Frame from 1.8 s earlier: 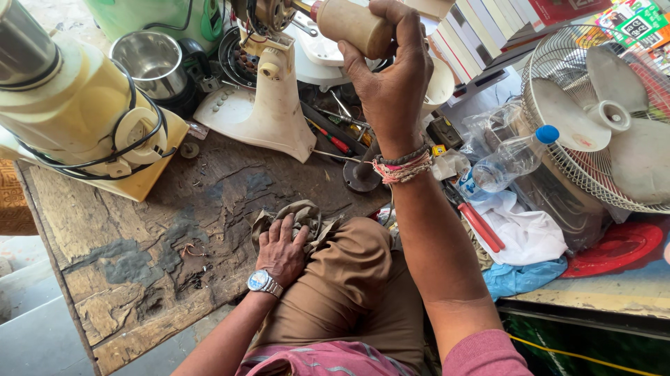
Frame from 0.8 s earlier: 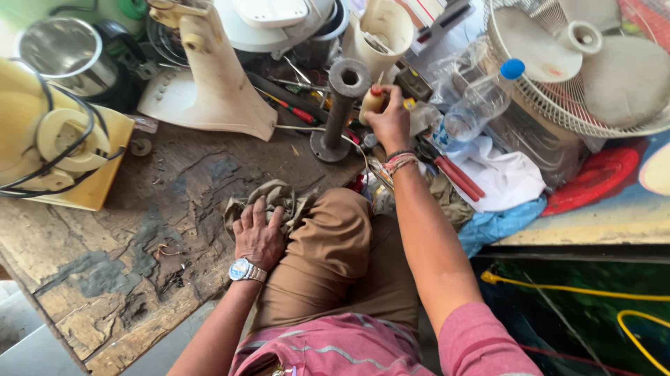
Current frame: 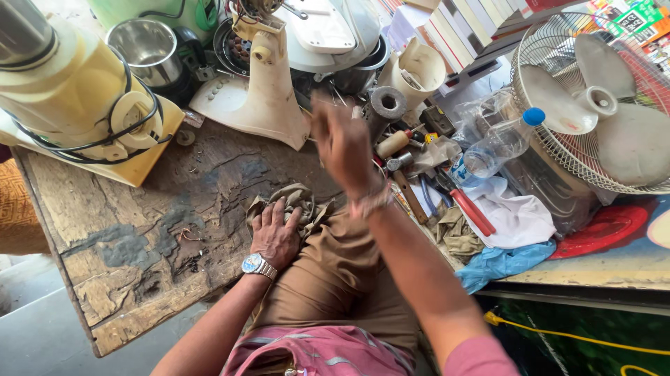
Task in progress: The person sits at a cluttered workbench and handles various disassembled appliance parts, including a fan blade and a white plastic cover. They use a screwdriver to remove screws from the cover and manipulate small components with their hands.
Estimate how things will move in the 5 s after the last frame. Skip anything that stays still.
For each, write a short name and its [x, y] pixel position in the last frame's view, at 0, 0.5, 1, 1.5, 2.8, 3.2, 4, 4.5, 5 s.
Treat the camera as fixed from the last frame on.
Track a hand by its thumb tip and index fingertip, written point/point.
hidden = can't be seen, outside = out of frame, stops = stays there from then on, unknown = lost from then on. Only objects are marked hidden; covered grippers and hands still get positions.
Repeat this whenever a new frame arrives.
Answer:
khaki cloth rag: [290, 205] [290, 205] [290, 205] [290, 205] [285, 198] [286, 194] [520, 212] [512, 211] [512, 211]
left hand: [295, 232]/[299, 207] [299, 232]/[300, 207] [295, 231]/[299, 207] [296, 230]/[299, 206] [299, 230]/[299, 206] [271, 207]/[265, 189] [304, 262]/[306, 243] [297, 279]/[300, 268] unknown
right hand: [307, 118]/[316, 99] outside [292, 2]/outside outside/[295, 16] [300, 191]/[303, 184] [300, 226]/[309, 198] [482, 227]/[486, 218] [298, 215]/[295, 203] [303, 221]/[299, 212]

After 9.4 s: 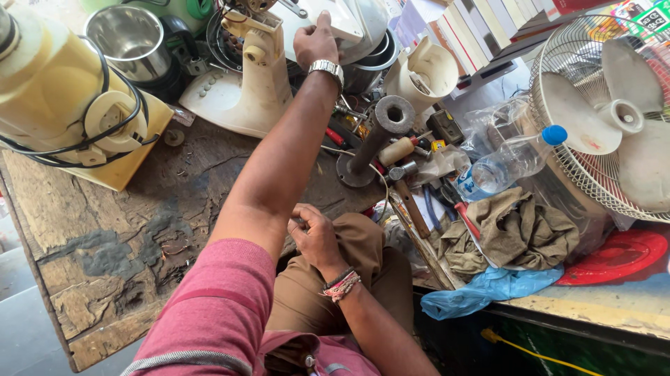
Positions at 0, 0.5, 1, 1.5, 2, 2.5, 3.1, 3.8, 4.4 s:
white plastic cover plate: [337, 16] [358, 52] [284, 159] [290, 173] [270, 196] [252, 207] [244, 216] stops
orange-handled screwdriver: hidden hidden hidden hidden hidden hidden [405, 144] [355, 182] [315, 177]
left hand: [324, 13]/[318, 28] [334, 32]/[331, 27] [253, 211]/[246, 181] [250, 224]/[248, 197] [226, 238]/[230, 215] [201, 214]/[197, 193] [302, 215]/[300, 187] [299, 212]/[293, 184] [298, 212]/[300, 179]
right hand: [290, 221]/[288, 213] [287, 222]/[284, 214] [308, 208]/[307, 195] [304, 212]/[313, 192] [299, 216]/[311, 196] [382, 159]/[387, 150] [407, 151]/[414, 142] [344, 182]/[357, 159] [305, 177]/[311, 154]

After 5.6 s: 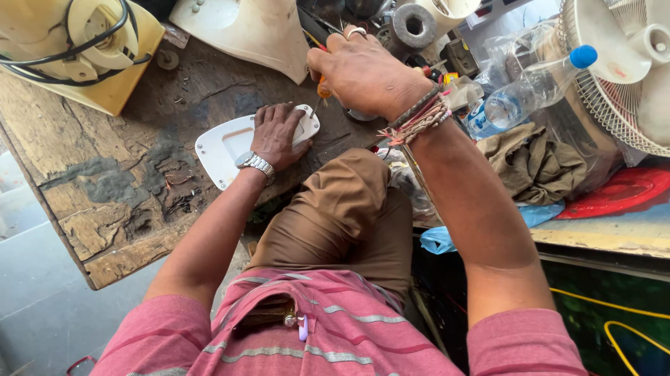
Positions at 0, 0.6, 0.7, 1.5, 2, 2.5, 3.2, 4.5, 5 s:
right hand: [317, 87]/[323, 65] [311, 87]/[318, 67] [306, 80]/[331, 58] [321, 81]/[326, 66] [323, 79]/[322, 59] [319, 79]/[322, 59] [314, 73]/[337, 47] [317, 66]/[340, 44] [320, 63]/[343, 45]

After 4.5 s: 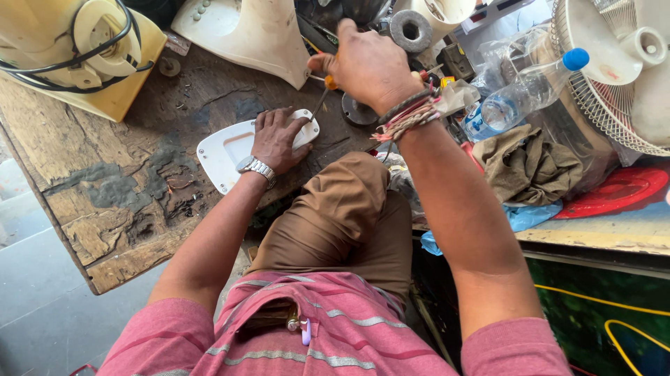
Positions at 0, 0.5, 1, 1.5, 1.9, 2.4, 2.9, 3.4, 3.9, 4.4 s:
white plastic cover plate: [251, 149] [251, 149] [252, 148] [253, 148] [253, 147] [248, 151] [247, 150] [249, 147] [249, 147] [255, 135]
left hand: [309, 147]/[308, 119] [309, 147]/[308, 118] [308, 147]/[307, 118] [310, 147]/[308, 118] [309, 148]/[308, 118] [315, 120]/[309, 117] [318, 122]/[308, 119] [319, 120]/[309, 118] [319, 119]/[310, 115] [315, 115]/[308, 112]
right hand: [319, 67]/[342, 46] [321, 64]/[344, 46] [320, 63]/[342, 50] [324, 62]/[342, 51] [320, 71]/[346, 59] [312, 64]/[340, 62] [313, 62]/[336, 56] [314, 64]/[331, 56] [310, 67]/[320, 56] [318, 71]/[316, 56]

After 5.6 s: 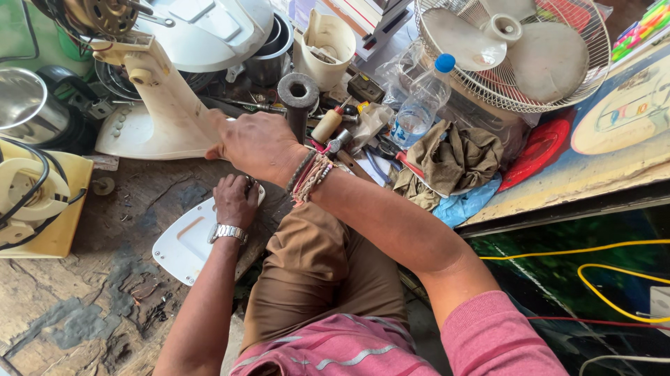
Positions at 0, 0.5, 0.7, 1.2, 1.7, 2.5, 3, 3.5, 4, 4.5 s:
white plastic cover plate: [201, 232] [200, 236] [198, 236] [196, 242] [196, 243] [203, 252] [194, 251] [191, 249] [195, 242] [198, 224]
orange-handled screwdriver: [246, 174] [247, 178] [246, 180] [243, 178] [254, 164] [287, 187] [285, 188] [284, 189] [284, 191] [270, 158]
left hand: [258, 186]/[248, 189] [258, 187]/[250, 186] [257, 188]/[250, 188] [256, 193]/[249, 189] [255, 193]/[251, 188] [124, 269]/[116, 263] [230, 274]/[213, 207] [220, 250]/[184, 214] [187, 288]/[254, 237] [251, 241]/[234, 179]
right hand: [214, 155]/[224, 126] [216, 159]/[229, 138] [225, 164]/[224, 156] [227, 167]/[228, 153] [249, 169]/[250, 148] [283, 187]/[278, 165] [282, 192]/[279, 167] [283, 193]/[277, 169] [286, 198]/[273, 172] [270, 160]/[261, 125]

